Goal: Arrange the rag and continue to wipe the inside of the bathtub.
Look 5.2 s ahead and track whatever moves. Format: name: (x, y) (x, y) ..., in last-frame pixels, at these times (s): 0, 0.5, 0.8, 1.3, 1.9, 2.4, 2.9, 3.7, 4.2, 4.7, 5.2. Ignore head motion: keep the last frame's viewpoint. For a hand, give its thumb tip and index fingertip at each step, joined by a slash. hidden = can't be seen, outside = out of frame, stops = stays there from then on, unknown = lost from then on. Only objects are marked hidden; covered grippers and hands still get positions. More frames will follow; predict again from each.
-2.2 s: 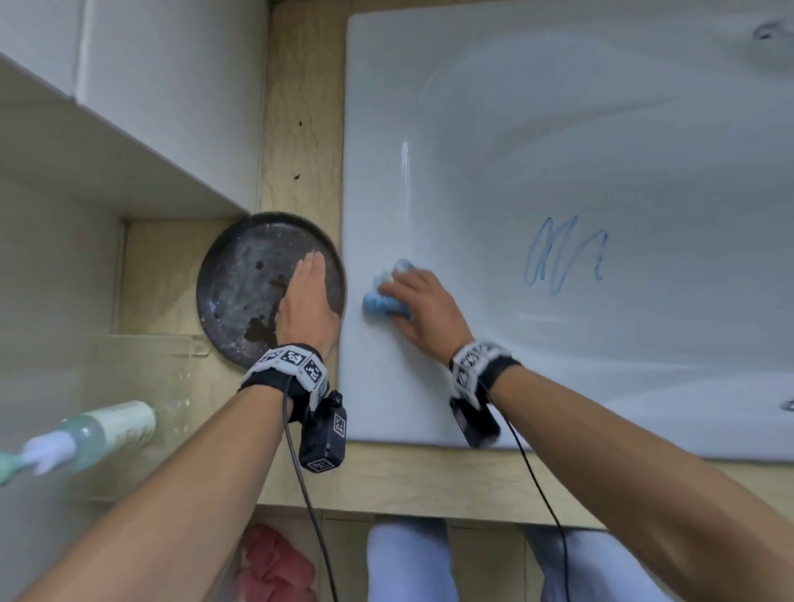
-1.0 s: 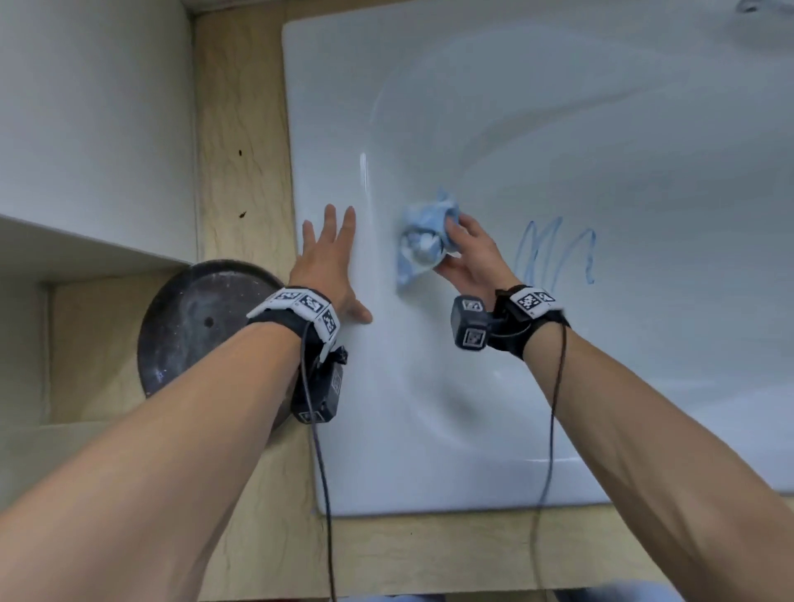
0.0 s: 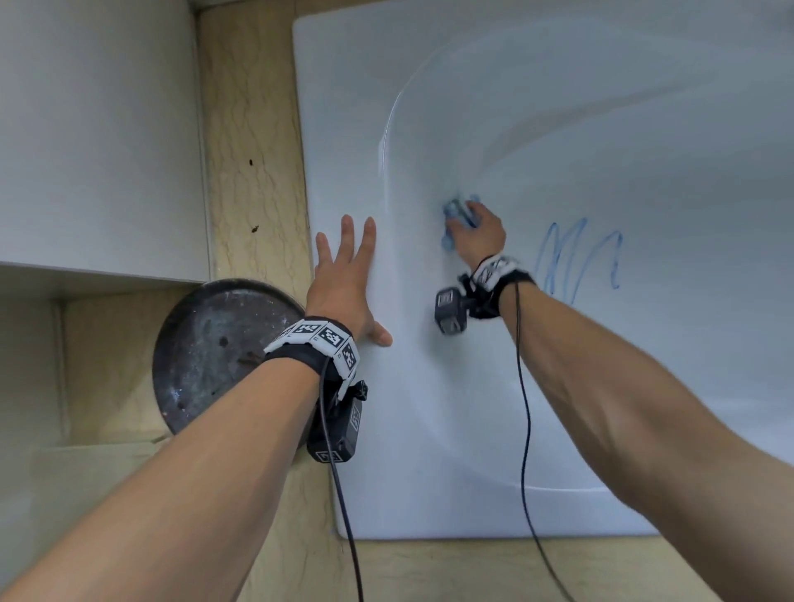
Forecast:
blue and white rag: (458, 217) (467, 251) (448, 296) (534, 425) (716, 334) (643, 297) (634, 250) (623, 231) (615, 229) (562, 296) (553, 312)
left hand: (388, 343)/(369, 221) (388, 345)/(370, 219) (385, 343)/(368, 218) (465, 394)/(458, 296) (681, 454)/(626, 393) (599, 412)/(565, 353) (575, 407)/(571, 379) (569, 403)/(559, 384) (572, 403)/(564, 381) (572, 400)/(571, 379) (571, 397)/(565, 378)
right hand: (448, 216)/(461, 207) (456, 247)/(474, 237) (441, 297)/(456, 275) (536, 431)/(523, 405) (707, 338)/(702, 322) (636, 294)/(638, 281) (635, 253)/(640, 245) (632, 239)/(621, 226) (626, 235)/(615, 224) (581, 300)/(560, 295) (568, 311)/(549, 313)

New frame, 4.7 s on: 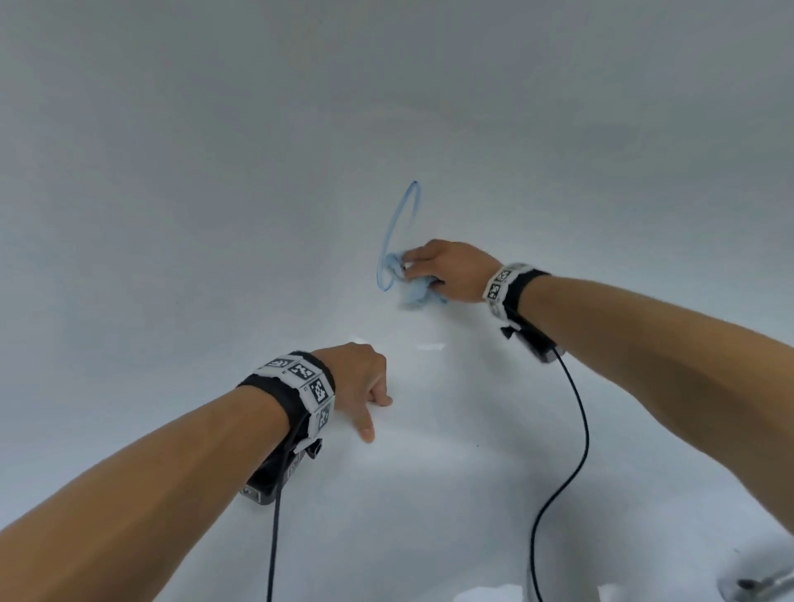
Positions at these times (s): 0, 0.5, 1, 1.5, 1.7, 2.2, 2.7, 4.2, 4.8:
blue and white rag: (411, 282) (393, 302) (374, 251) (378, 314) (403, 204) (369, 218) (390, 260) (400, 288) (372, 295)
left hand: (375, 435)/(391, 401) (373, 432)/(383, 399) (374, 431)/(389, 396) (368, 431)/(370, 394) (368, 431)/(374, 394) (368, 432)/(370, 393) (369, 432)/(385, 399) (364, 432)/(380, 396) (365, 434)/(377, 398)
right hand: (434, 288)/(409, 280) (413, 303)/(390, 303) (393, 266)/(382, 259) (387, 320)/(378, 317) (420, 222)/(408, 208) (382, 220)/(370, 210) (391, 264)/(388, 253) (428, 305)/(410, 281) (388, 311)/(382, 301)

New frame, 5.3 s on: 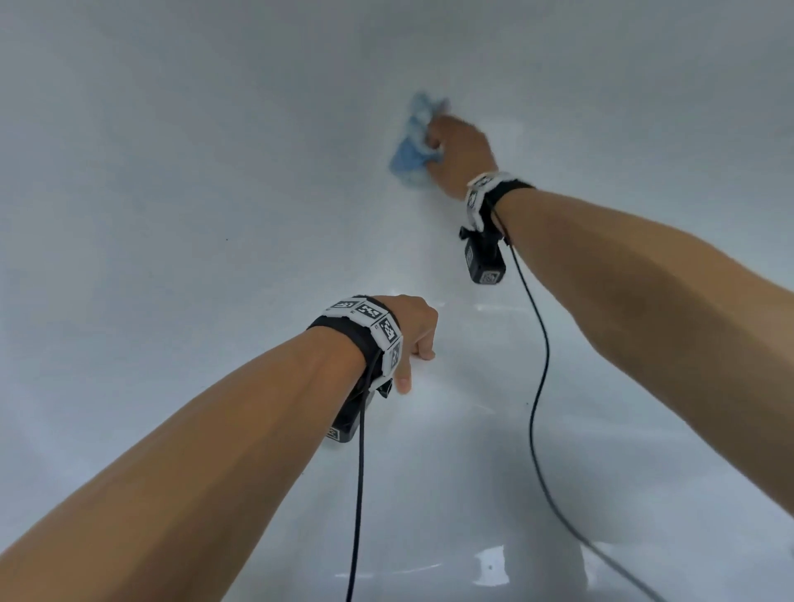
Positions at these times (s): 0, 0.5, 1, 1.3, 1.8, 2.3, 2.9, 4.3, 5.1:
blue and white rag: (417, 139) (454, 139) (410, 264) (347, 154) (212, 431) (370, 391) (292, 431) (552, 280) (571, 170)
left hand: (404, 390)/(423, 354) (405, 385)/(424, 353) (410, 388)/(414, 351) (251, 268)/(263, 192) (91, 489)/outside (82, 588)/outside (104, 584)/outside (427, 450)/(438, 391) (424, 397)/(454, 358)
right hand: (434, 161)/(428, 147) (482, 152)/(470, 115) (423, 254)/(405, 251) (340, 183)/(352, 168) (255, 459)/(250, 443) (359, 421)/(381, 388) (268, 410)/(280, 400) (539, 288)/(592, 277) (577, 182)/(585, 187)

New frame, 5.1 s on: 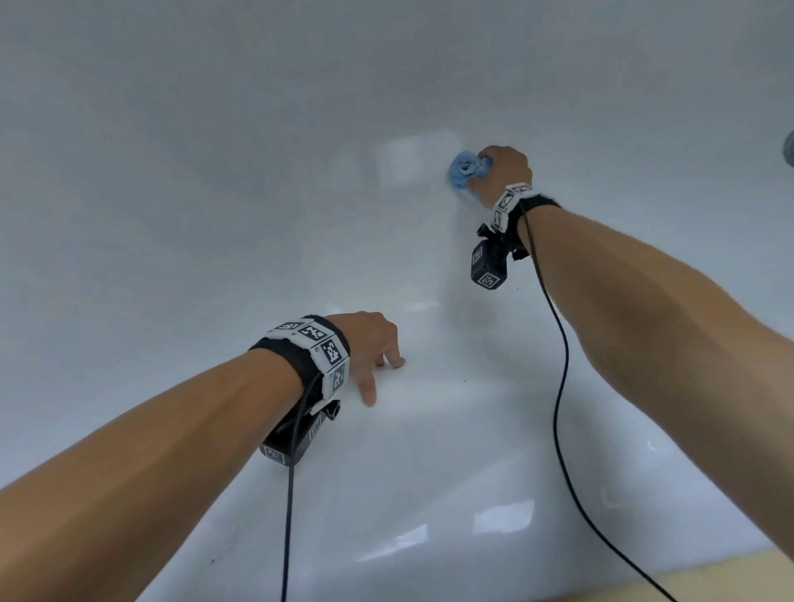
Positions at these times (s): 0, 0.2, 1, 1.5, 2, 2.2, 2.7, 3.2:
blue and white rag: (466, 170) (439, 243) (408, 227) (385, 228) (342, 205) (342, 178) (408, 200) outside
left hand: (373, 397)/(399, 357) (373, 401)/(399, 360) (374, 397)/(401, 358) (375, 395)/(400, 357) (374, 395)/(396, 359) (374, 393)/(395, 357) (402, 352)/(407, 307) unknown
right hand: (475, 180)/(482, 183) (445, 251)/(443, 230) (416, 227)/(402, 210) (396, 225)/(379, 210) (352, 209)/(340, 189) (351, 190)/(345, 167) (397, 186)/(410, 177) outside

